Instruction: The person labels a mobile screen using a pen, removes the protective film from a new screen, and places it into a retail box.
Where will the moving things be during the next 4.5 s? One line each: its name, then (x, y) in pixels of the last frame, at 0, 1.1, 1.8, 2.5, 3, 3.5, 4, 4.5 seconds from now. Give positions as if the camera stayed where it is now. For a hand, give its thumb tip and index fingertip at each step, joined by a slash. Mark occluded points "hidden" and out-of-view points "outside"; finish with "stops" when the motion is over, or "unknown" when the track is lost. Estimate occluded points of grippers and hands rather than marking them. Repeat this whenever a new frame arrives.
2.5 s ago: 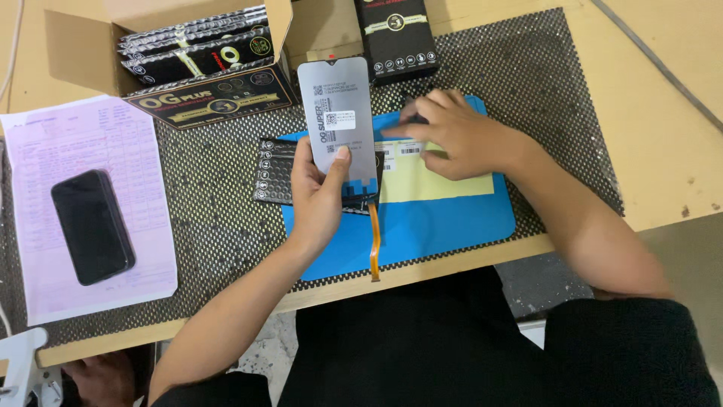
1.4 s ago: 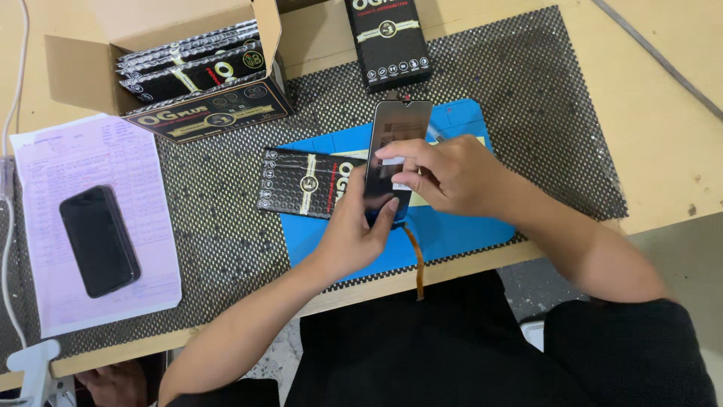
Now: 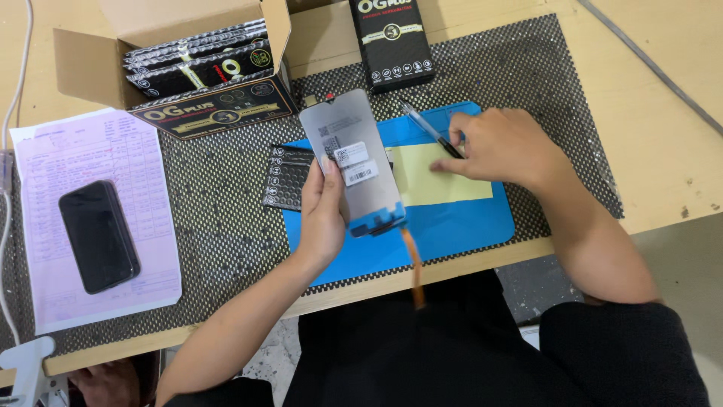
phone screen with orange flex cable: (352, 162) (374, 171) (373, 170) (373, 171) (373, 171) (376, 186) (398, 198) (435, 110)
black OG Plus bubble pouch: (289, 179) (289, 179) (289, 179) (289, 179) (289, 179) (289, 179) (289, 179) (338, 183)
silver and black pen: (432, 131) (456, 145) (454, 143) (451, 143) (450, 144) (424, 123) (419, 141) (419, 141)
small white barcode sticker: (360, 173) (386, 174) (385, 174) (385, 175) (385, 175) (382, 192) (400, 208) (436, 118)
left hand: (328, 162)/(343, 137) (373, 174)/(360, 163) (373, 175)/(361, 158) (372, 176)/(359, 156) (372, 176)/(358, 158) (365, 173)/(369, 155) (396, 189)/(400, 166) (372, 217)/(342, 141)
right hand: (438, 166)/(463, 149) (397, 153)/(415, 156) (395, 148)/(411, 159) (395, 147)/(408, 157) (395, 147)/(410, 158) (423, 150)/(421, 111) (418, 154)/(397, 117) (477, 68)/(471, 44)

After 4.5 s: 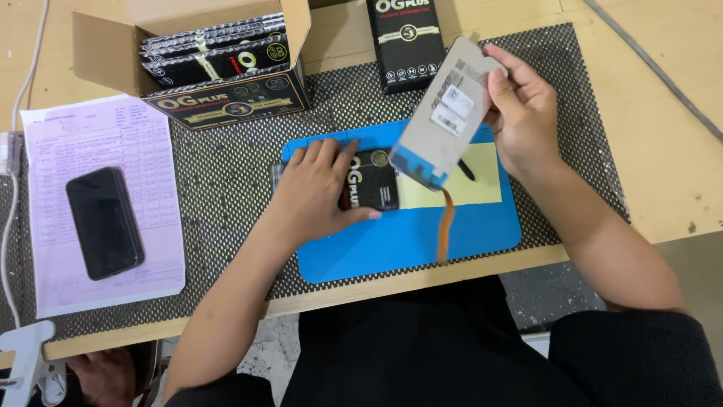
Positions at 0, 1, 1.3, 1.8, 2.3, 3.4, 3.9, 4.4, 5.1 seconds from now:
black OG Plus bubble pouch: (352, 181) (346, 157) (362, 173) (266, 116) (207, 44) (229, 39) (215, 39) stops
black OG Plus bubble pouch: (407, 34) (407, 34) (407, 34) (407, 34) (407, 34) (438, 51) (359, 157) (363, 175) (311, 150)
left hand: (380, 217)/(354, 139) (384, 168)/(339, 110) (335, 151)/(329, 93) (213, 133)/(235, 111) (198, 61)/(211, 54) (273, 86)/(209, 33) (389, 175)/(323, 110) (394, 176)/(424, 161) (411, 213)/(416, 166)
right hand: (494, 73)/(488, 49) (396, 178)/(391, 127) (421, 147)/(413, 118) (431, 111)/(435, 80) (437, 83)/(434, 61) (458, 110)/(454, 84) (391, 204)/(387, 157) (404, 185)/(399, 171) (452, 116)/(463, 158)

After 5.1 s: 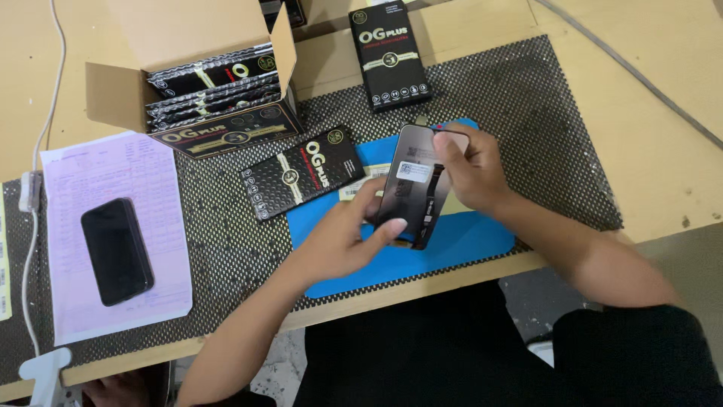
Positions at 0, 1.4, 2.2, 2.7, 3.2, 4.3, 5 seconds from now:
phone screen with orange flex cable: (413, 184) (409, 114) (406, 108) (449, 65) (392, 111) (378, 197) (343, 140)
left hand: (401, 226)/(404, 181) (373, 209)/(373, 247) (402, 209)/(406, 206) (398, 225)/(403, 204) (405, 250)/(408, 243) (401, 223)/(402, 212) (301, 173)/(295, 163)
right hand: (436, 132)/(450, 170) (428, 180)/(409, 158) (422, 172)/(406, 156) (460, 111)/(456, 121) (413, 165)/(399, 151) (405, 197)/(383, 210) (409, 161)/(419, 122)

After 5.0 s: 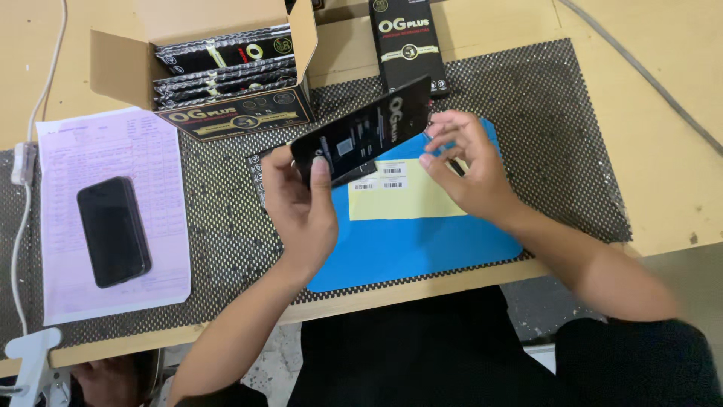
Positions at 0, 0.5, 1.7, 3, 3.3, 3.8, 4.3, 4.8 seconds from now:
phone screen with orange flex cable: (361, 131) (410, 134) (360, 102) (409, 158) (429, 201) (419, 194) (426, 182) (411, 126)
clear printed protective film: (361, 131) (410, 134) (438, 185) (428, 155) (432, 181) (417, 175) (429, 173) (423, 160)
left hand: (316, 162)/(310, 151) (383, 179)/(375, 161) (385, 194)/(335, 136) (392, 207)/(394, 156) (391, 213)/(410, 185) (364, 168)/(390, 168) (372, 180)/(390, 187) (381, 191)/(376, 148)
right hand: (425, 158)/(438, 118) (477, 100)/(481, 93) (517, 151)/(517, 154) (499, 129)/(498, 133) (481, 122)/(480, 132) (489, 144)/(493, 153) (500, 141)/(502, 149) (517, 133)/(509, 141)

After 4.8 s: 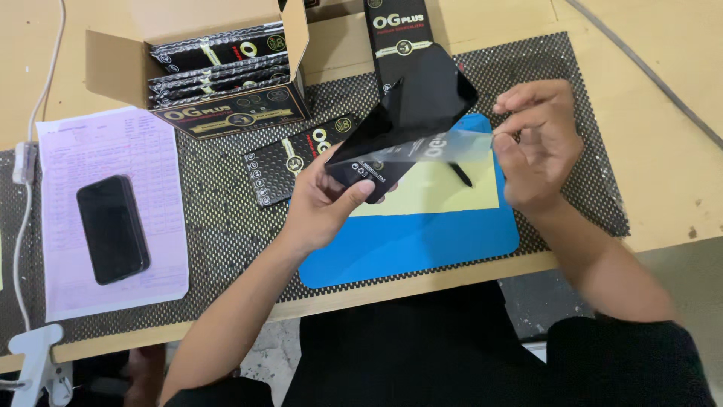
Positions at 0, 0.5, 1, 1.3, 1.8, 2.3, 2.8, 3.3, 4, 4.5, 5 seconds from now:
phone screen with orange flex cable: (401, 120) (394, 108) (408, 123) (407, 129) (390, 118) (394, 127) (416, 141) (419, 134) (421, 159) (413, 155) (376, 133)
clear printed protective film: (412, 154) (435, 173) (427, 148) (424, 142) (390, 118) (394, 127) (416, 141) (419, 134) (421, 159) (413, 155) hidden
left hand: (371, 185)/(367, 142) (365, 192)/(347, 144) (387, 192)/(377, 149) (391, 192)/(385, 156) (363, 172)/(359, 135) (367, 178)/(367, 140) (375, 184)/(382, 151) (387, 183)/(385, 176) (353, 170)/(369, 138) (404, 213)/(375, 141) (356, 181)/(375, 163)
right hand: (505, 125)/(498, 134) (514, 123)/(509, 129) (511, 115)/(512, 120) (510, 113)/(507, 117) (399, 198)/(378, 188) (437, 136)/(425, 106) (454, 114)/(437, 141) (459, 126)/(439, 148) (454, 131)/(446, 154) (436, 144)/(429, 161) (427, 164)/(425, 114)

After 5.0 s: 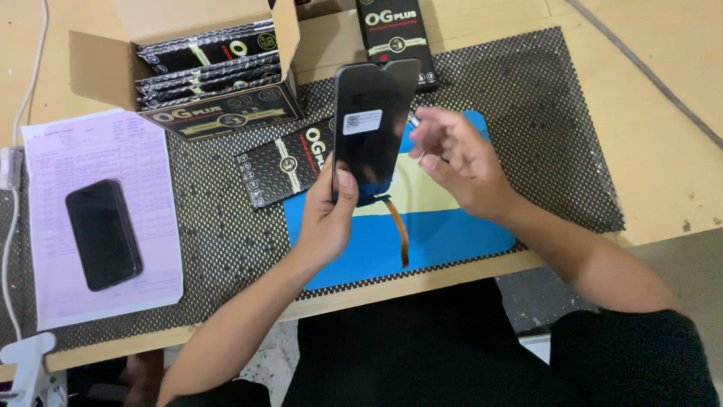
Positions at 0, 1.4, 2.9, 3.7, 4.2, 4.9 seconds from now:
phone screen with orange flex cable: (372, 130) (382, 115) (378, 107) (380, 161) (379, 132) (327, 136)
left hand: (352, 180)/(370, 160) (403, 214)/(409, 204) (410, 230)/(412, 221) (389, 203)/(400, 205) (388, 194)/(403, 193) (309, 151)/(324, 143)
right hand: (424, 161)/(420, 110) (424, 177)/(412, 162) (417, 166)/(412, 150) (415, 185)/(394, 182) (410, 177)/(405, 165) (402, 175)/(392, 167)

